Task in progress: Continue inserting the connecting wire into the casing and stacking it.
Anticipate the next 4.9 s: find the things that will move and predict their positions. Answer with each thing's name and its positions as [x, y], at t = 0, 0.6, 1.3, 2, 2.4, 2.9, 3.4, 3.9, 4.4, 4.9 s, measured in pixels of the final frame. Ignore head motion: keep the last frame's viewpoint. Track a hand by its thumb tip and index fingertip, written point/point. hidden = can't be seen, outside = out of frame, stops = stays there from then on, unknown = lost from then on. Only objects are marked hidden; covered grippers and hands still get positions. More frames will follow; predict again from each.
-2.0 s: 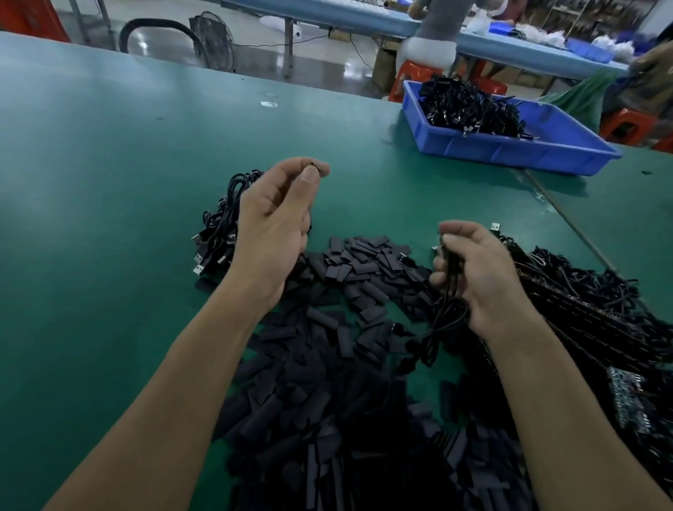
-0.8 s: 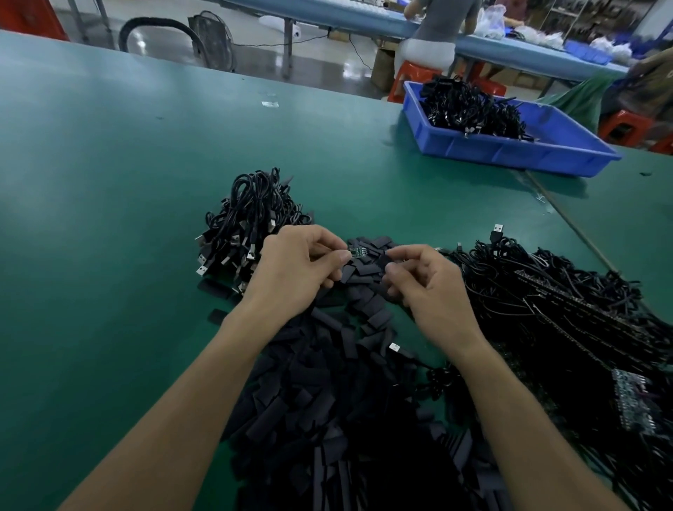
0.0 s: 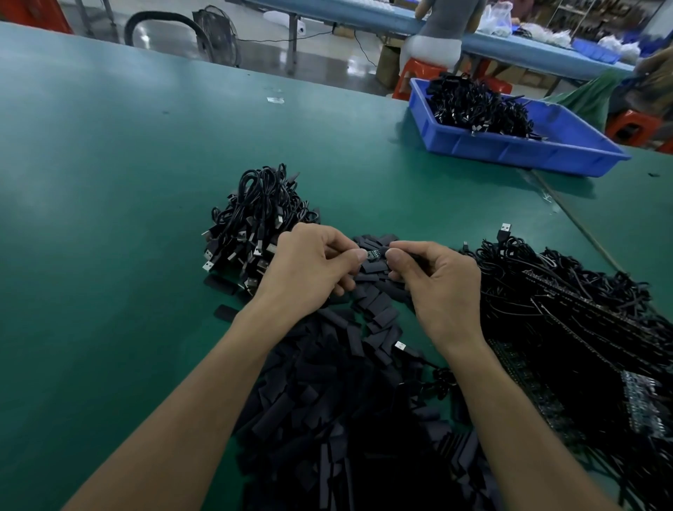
black sleeve casing: [391, 254] [396, 256] [390, 259] [391, 259] [388, 261] [397, 246] [388, 241] [393, 240] [381, 235] [383, 234]
left hand: [361, 250]/[360, 259] [361, 245]/[358, 257] [366, 258]/[364, 257] [361, 263]/[367, 263] [364, 268]/[365, 263] [371, 259]/[362, 254] [367, 253]/[354, 258] [372, 249]/[355, 261] [362, 249]/[346, 265] [364, 246]/[349, 262]
right hand: [386, 248]/[390, 244] [379, 252]/[384, 239] [378, 266]/[377, 252] [386, 262]/[384, 252] [381, 263]/[381, 250] [388, 246]/[403, 225] [383, 248]/[398, 216] [396, 244]/[403, 231] [370, 241]/[390, 220] [369, 242]/[391, 211]

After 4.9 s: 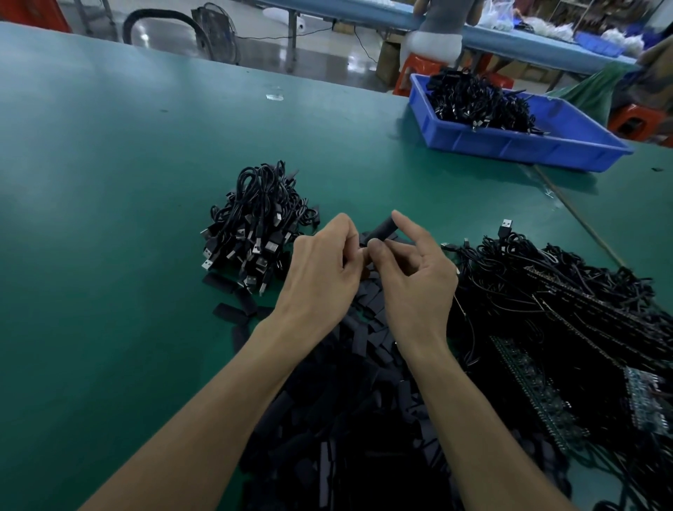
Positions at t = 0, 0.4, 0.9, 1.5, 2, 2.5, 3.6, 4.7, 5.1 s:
black USB cable with small circuit board: [364, 244] [364, 245] [371, 246] [367, 251] [373, 257] [368, 258] [373, 272] [266, 200] hidden
black USB cable with small circuit board: hidden hidden hidden hidden hidden hidden hidden [435, 339] [419, 276]
black sleeve casing: [382, 231] [380, 232] [393, 234] [383, 238] [393, 243] [383, 244] [394, 249] hidden hidden
left hand: [363, 244]/[347, 259] [361, 246]/[348, 260] [373, 250]/[349, 262] [365, 252]/[347, 265] [368, 259]/[342, 270] [364, 260]/[343, 269] [383, 281]/[370, 280] [286, 187]/[276, 144] [414, 281]/[409, 253]
right hand: [368, 239]/[390, 207] [373, 237]/[387, 209] [382, 247]/[406, 215] [373, 249]/[393, 219] [383, 250]/[401, 223] [376, 254]/[391, 224] [390, 251]/[395, 245] [404, 315]/[407, 303] [431, 229]/[432, 228]

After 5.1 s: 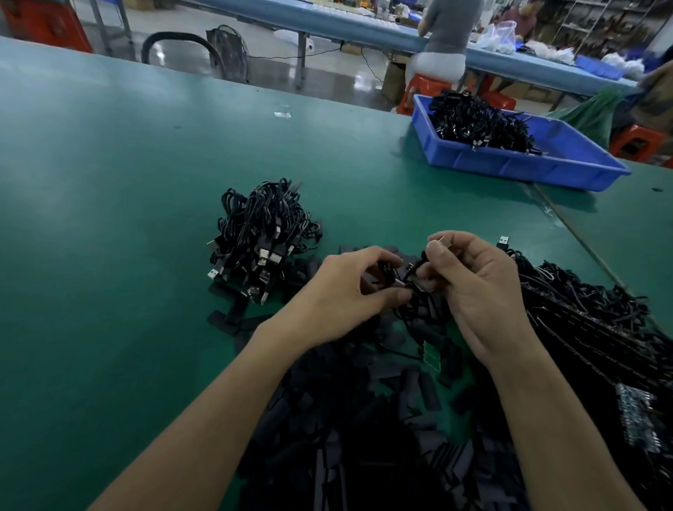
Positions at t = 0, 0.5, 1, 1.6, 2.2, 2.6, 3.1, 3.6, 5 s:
black USB cable with small circuit board: [412, 290] [370, 285] [431, 299] [387, 299] [374, 308] [353, 246] [323, 242] [346, 259] [370, 275]
black USB cable with green circuit board: hidden hidden hidden hidden [389, 323] [431, 274] [445, 337] [425, 379] [425, 379]
black sleeve casing: hidden hidden hidden hidden hidden hidden hidden [416, 326] [393, 274]
left hand: [410, 295]/[406, 267] [358, 248]/[342, 252] [387, 270]/[353, 245] [373, 250]/[380, 262] [384, 261]/[379, 265] [332, 208]/[336, 216] [325, 208]/[346, 216] [339, 257]/[340, 256] [366, 271]/[363, 284]
right hand: [426, 246]/[427, 244] [410, 290]/[413, 290] [466, 248]/[480, 232] [385, 263]/[391, 243] [386, 257]/[381, 258] [449, 222]/[454, 222] [439, 288]/[426, 280] [407, 334]/[417, 326] [389, 272]/[388, 267]

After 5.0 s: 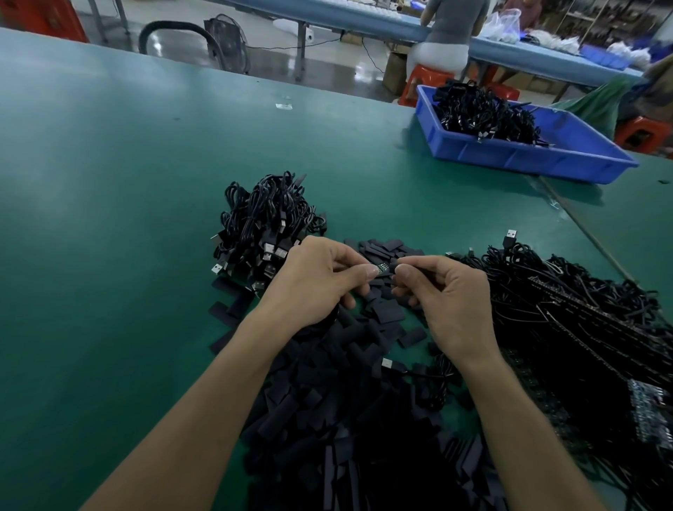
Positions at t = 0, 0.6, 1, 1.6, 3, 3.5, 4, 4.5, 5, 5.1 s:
black USB cable with small circuit board: [379, 270] [378, 268] [377, 275] [381, 276] [381, 278] [386, 267] [379, 263] [382, 265] [383, 276] [371, 255]
black sleeve casing: [402, 269] [405, 270] [402, 275] [402, 277] [406, 268] [406, 244] [407, 239] [405, 235] [441, 231] [433, 221]
left hand: [374, 266]/[371, 279] [371, 265]/[372, 276] [369, 270]/[375, 277] [376, 272]/[368, 293] [378, 273]/[379, 288] [388, 267]/[395, 275] [385, 261]/[391, 271] [387, 257]/[394, 269] [400, 292]/[390, 278] [383, 268]/[379, 259]
right hand: [397, 267]/[396, 262] [389, 272]/[395, 255] [392, 283]/[390, 263] [399, 279]/[395, 270] [391, 271]/[402, 244] [391, 249]/[415, 223] [387, 241]/[408, 207] [394, 237]/[405, 215] [433, 231]/[444, 220] [435, 236]/[450, 219]

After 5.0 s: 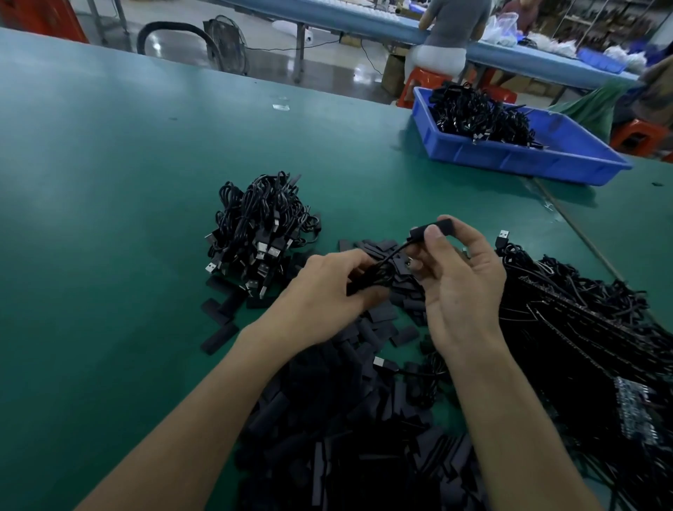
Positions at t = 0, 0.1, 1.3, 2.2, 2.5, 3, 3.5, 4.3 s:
black USB cable with small circuit board: [373, 274] [362, 254] [264, 218] hidden hidden hidden hidden hidden
black USB cable with green circuit board: [424, 377] [424, 377] [422, 278] [338, 221] [348, 239] [365, 260] [362, 270] [361, 270]
black sleeve casing: hidden hidden hidden hidden [407, 291] [404, 278] [411, 270] [399, 274]
left hand: [391, 290]/[382, 277] [374, 267]/[371, 258] [389, 253]/[389, 256] [342, 224]/[340, 241] [346, 244]/[349, 258] [362, 263]/[362, 262] [353, 252]/[345, 288] [349, 252]/[350, 285]
right hand: [424, 230]/[434, 219] [426, 236]/[440, 219] [412, 270]/[409, 262] [403, 309]/[403, 300] [403, 289]/[402, 295] [392, 280]/[392, 266] [405, 268]/[402, 258] [387, 277]/[390, 246]

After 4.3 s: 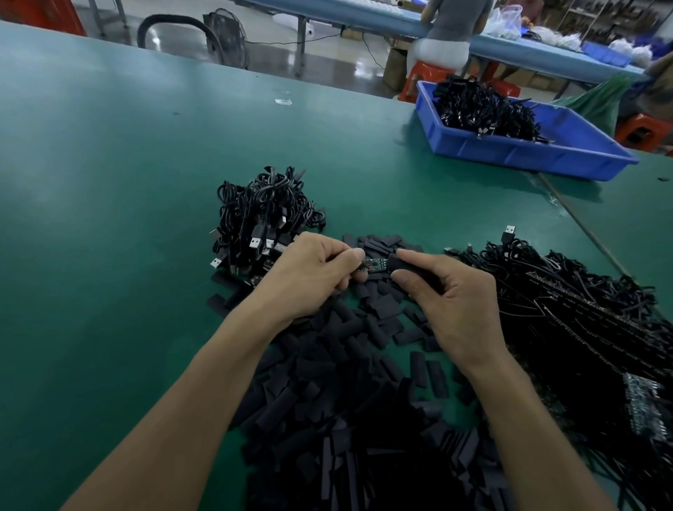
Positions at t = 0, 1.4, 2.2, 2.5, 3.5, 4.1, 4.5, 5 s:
black USB cable with green circuit board: [371, 264] [370, 277] [373, 263] [374, 261] [346, 234] [284, 189] [270, 197] hidden
black sleeve casing: [408, 269] [399, 280] [396, 247] [397, 240] [400, 184] hidden hidden hidden
left hand: [357, 247]/[358, 281] [367, 284]/[364, 276] [375, 270]/[363, 257] [385, 266]/[363, 259] [363, 231]/[365, 230] [303, 193]/[310, 190] [291, 177]/[296, 172] [369, 218]/[365, 212]
right hand: [395, 272]/[398, 241] [383, 284]/[378, 262] [379, 260]/[401, 230] [382, 253]/[403, 216] [426, 242]/[441, 220] [418, 284]/[420, 276] [516, 280]/[507, 258] [525, 224]/[515, 212]

